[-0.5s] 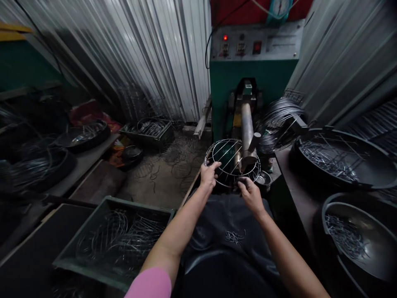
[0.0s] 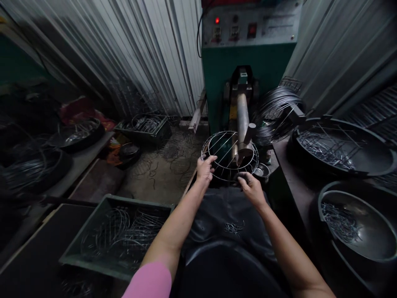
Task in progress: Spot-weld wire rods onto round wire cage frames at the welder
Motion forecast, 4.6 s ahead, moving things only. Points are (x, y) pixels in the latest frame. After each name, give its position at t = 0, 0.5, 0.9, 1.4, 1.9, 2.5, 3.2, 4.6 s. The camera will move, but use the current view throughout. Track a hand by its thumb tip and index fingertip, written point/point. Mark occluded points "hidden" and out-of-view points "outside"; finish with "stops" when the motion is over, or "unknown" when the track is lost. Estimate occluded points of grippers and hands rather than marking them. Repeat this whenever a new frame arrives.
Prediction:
round wire cage frame: (230, 156) (228, 155) (228, 156) (228, 157) (227, 158) (229, 159) (235, 171) (235, 179)
left hand: (217, 156)/(207, 155) (215, 156)/(206, 156) (216, 155)/(206, 157) (216, 156)/(207, 160) (216, 155)/(208, 160) (236, 154)/(230, 148) (226, 182)/(225, 172) (232, 184)/(228, 178)
right hand: (238, 177)/(237, 176) (238, 174)/(236, 174) (238, 173)/(236, 173) (239, 172)/(237, 171) (239, 171)/(236, 171) (240, 229)/(234, 223) (253, 210)/(249, 205) (248, 194)/(247, 196)

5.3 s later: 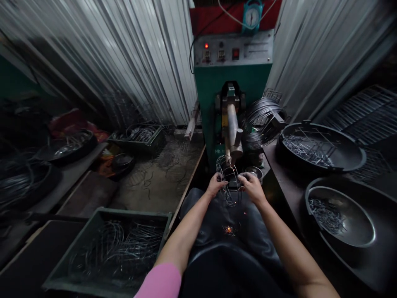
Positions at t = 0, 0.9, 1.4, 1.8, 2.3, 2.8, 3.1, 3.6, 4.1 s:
left hand: (229, 183)/(222, 179) (228, 178)/(222, 178) (226, 176)/(222, 178) (225, 175)/(224, 179) (222, 173)/(221, 177) (226, 188)/(226, 176) (227, 185)/(224, 173) stops
right hand: (239, 176)/(238, 179) (239, 182)/(239, 183) (238, 180)/(239, 183) (238, 179)/(238, 181) (240, 184)/(238, 182) (241, 188)/(241, 190) (239, 177)/(238, 180) (238, 178)/(238, 180) (240, 187)/(240, 188)

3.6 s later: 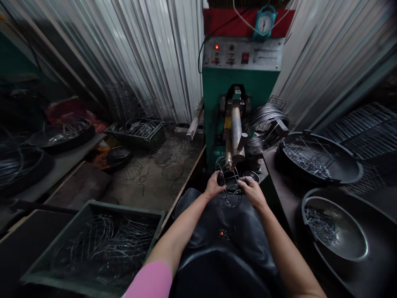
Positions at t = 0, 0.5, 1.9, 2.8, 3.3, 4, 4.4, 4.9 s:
left hand: (225, 186)/(222, 173) (226, 189)/(221, 176) (227, 183)/(221, 179) (225, 176)/(223, 180) (224, 176)/(224, 181) (221, 192)/(221, 177) (223, 188)/(224, 179) (223, 188)/(225, 180)
right hand: (237, 181)/(237, 184) (238, 191)/(239, 192) (239, 186)/(238, 188) (235, 181)/(236, 184) (239, 185)/(238, 187) (239, 194)/(238, 195) (238, 187)/(238, 189) (239, 196)/(238, 197)

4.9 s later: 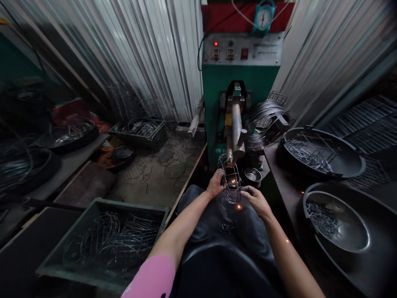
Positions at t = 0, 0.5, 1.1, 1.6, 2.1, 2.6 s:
left hand: (225, 184)/(227, 176) (226, 186)/(225, 176) (229, 183)/(226, 172) (229, 182)/(225, 171) (229, 180)/(222, 171) (228, 176)/(221, 169)
right hand: (241, 191)/(240, 192) (241, 189)/(240, 190) (239, 178)/(239, 179) (240, 177)/(239, 177) (253, 204)/(252, 203) (253, 204)/(252, 203)

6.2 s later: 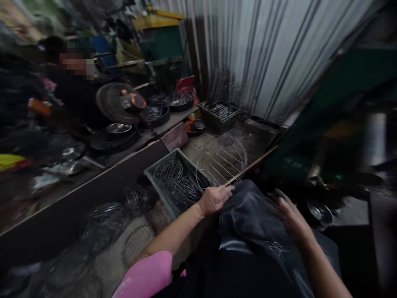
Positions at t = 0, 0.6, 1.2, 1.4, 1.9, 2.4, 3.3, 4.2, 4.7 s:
round wire cage frame: (221, 164) (293, 221) (322, 263) (324, 265) (324, 269) (328, 271) (321, 267) (327, 248) (319, 230)
thin wire ring: hidden hidden outside outside outside outside (325, 270) (331, 248) (323, 225)
left hand: (231, 199)/(235, 191) (270, 178)/(271, 174) (302, 218)/(294, 209) (307, 221)/(300, 212) (307, 223)/(301, 213) (310, 223)/(303, 213) (305, 217)/(301, 221) (299, 200)/(297, 205) (302, 228)/(313, 209)
right hand: (281, 200)/(276, 191) (342, 223)/(317, 215) outside outside unknown

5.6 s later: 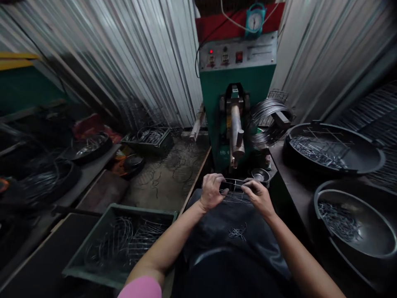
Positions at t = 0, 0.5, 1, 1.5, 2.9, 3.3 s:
round wire cage frame: (234, 190) (224, 184) (233, 181) (234, 176) (236, 185) (225, 203)
thin wire ring: (234, 184) (225, 180) (233, 177) (234, 173) (236, 181) (226, 196)
left hand: (228, 188)/(226, 182) (217, 183)/(212, 179) (225, 181)/(222, 180) (226, 175)/(224, 174) (226, 181)/(223, 183) (218, 198)/(213, 201)
right hand: (243, 186)/(244, 189) (224, 180)/(226, 182) (240, 178)/(241, 182) (241, 174)/(242, 176) (242, 184)/(242, 185) (235, 205)/(232, 204)

